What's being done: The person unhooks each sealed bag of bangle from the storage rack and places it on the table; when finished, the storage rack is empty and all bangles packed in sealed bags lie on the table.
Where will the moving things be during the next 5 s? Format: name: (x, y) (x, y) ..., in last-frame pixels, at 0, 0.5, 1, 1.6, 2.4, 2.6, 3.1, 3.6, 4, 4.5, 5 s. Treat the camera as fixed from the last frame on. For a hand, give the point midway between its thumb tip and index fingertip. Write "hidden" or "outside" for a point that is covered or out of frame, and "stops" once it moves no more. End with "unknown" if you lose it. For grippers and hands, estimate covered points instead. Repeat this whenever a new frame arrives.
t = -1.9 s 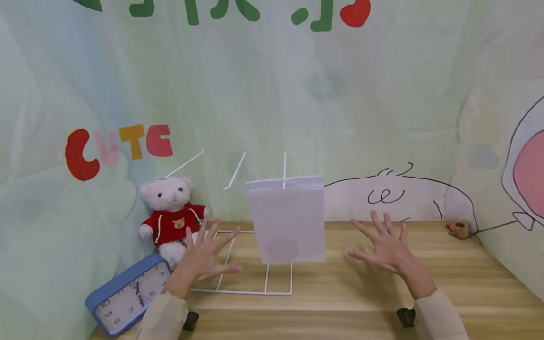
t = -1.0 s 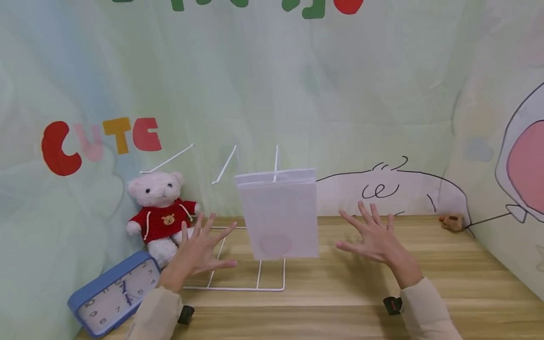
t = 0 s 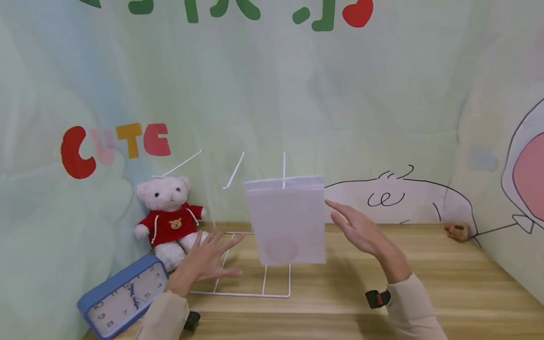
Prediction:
sealed bag with pale pink bangle: (288, 221) (289, 225) (288, 222) (294, 221) (300, 217) (303, 217) (311, 217) (326, 218) (330, 218) (343, 214) (375, 204)
left hand: (233, 251) (235, 257) (234, 266) (228, 277) stops
right hand: (318, 206) (303, 214) (300, 219) (308, 219) (317, 213) (319, 214) (324, 209) (335, 203) (340, 200) (360, 198) (393, 188)

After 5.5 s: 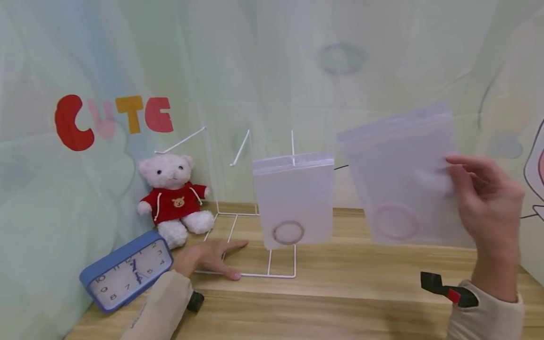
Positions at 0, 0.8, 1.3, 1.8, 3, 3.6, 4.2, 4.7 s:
sealed bag with pale pink bangle: (410, 179) (381, 196) (362, 210) (354, 222) (335, 236) (331, 241) (333, 252) (333, 252)
right hand: (436, 163) (381, 179) (362, 190) (355, 199) (336, 220) (337, 231) (344, 231) (341, 215)

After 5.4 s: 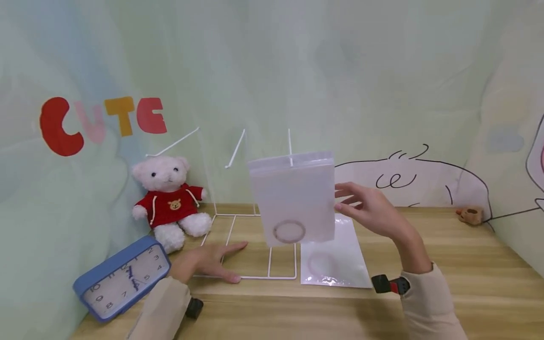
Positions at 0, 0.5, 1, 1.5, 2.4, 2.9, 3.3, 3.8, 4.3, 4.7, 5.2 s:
sealed bag with brown bangle: (294, 199) (296, 200) (305, 200) (312, 199) (333, 194) (348, 195) (377, 186) (402, 179) (417, 176) (418, 179) (410, 191)
right hand: (321, 198) (321, 211) (327, 211) (332, 204) (353, 189) (372, 179) (409, 170) (438, 162) (452, 164) (447, 169) (429, 179)

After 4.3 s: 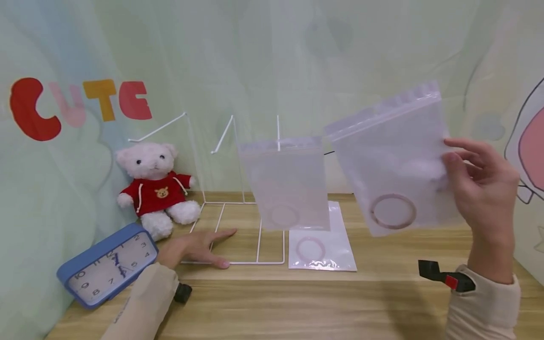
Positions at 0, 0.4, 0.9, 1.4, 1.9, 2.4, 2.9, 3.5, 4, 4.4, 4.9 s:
sealed bag with brown bangle: (400, 161) (405, 165) (395, 178) (389, 192) (388, 202) (396, 213) (392, 224) (386, 226) (381, 227) (381, 230) (377, 235)
right hand: (433, 147) (429, 153) (412, 163) (397, 174) (392, 183) (395, 189) (387, 197) (385, 202) (387, 211) (387, 221) (392, 225)

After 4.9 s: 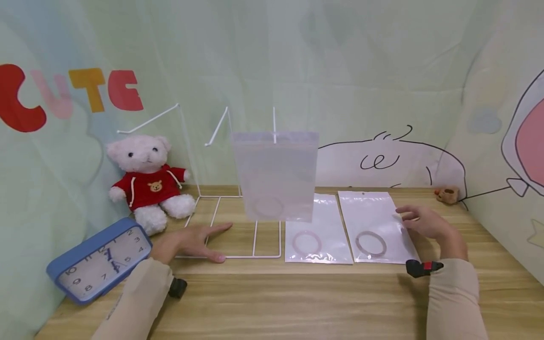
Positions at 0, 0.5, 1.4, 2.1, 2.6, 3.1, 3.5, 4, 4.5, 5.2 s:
sealed bag with faint pink bangle: (276, 177) (276, 177) (276, 177) (276, 177) (277, 179) (279, 180) (282, 182) (293, 180) (303, 178) (313, 179)
right hand: (388, 218) (376, 209) (350, 185) (305, 191) (294, 192) (296, 192) (298, 192) (307, 187) (316, 179) (324, 176)

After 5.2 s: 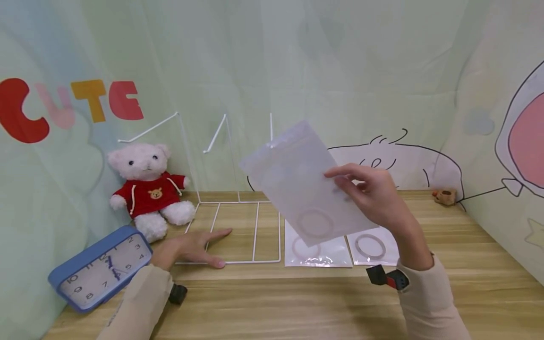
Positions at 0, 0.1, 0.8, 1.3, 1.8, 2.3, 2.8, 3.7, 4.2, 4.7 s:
sealed bag with faint pink bangle: (309, 183) (310, 183) (328, 176) (341, 173) (353, 174) (382, 170) (397, 174) (424, 189) (438, 203) (441, 210)
right hand: (320, 180) (322, 180) (343, 175) (357, 169) (370, 170) (397, 164) (406, 166) (426, 176) (437, 186) (439, 189)

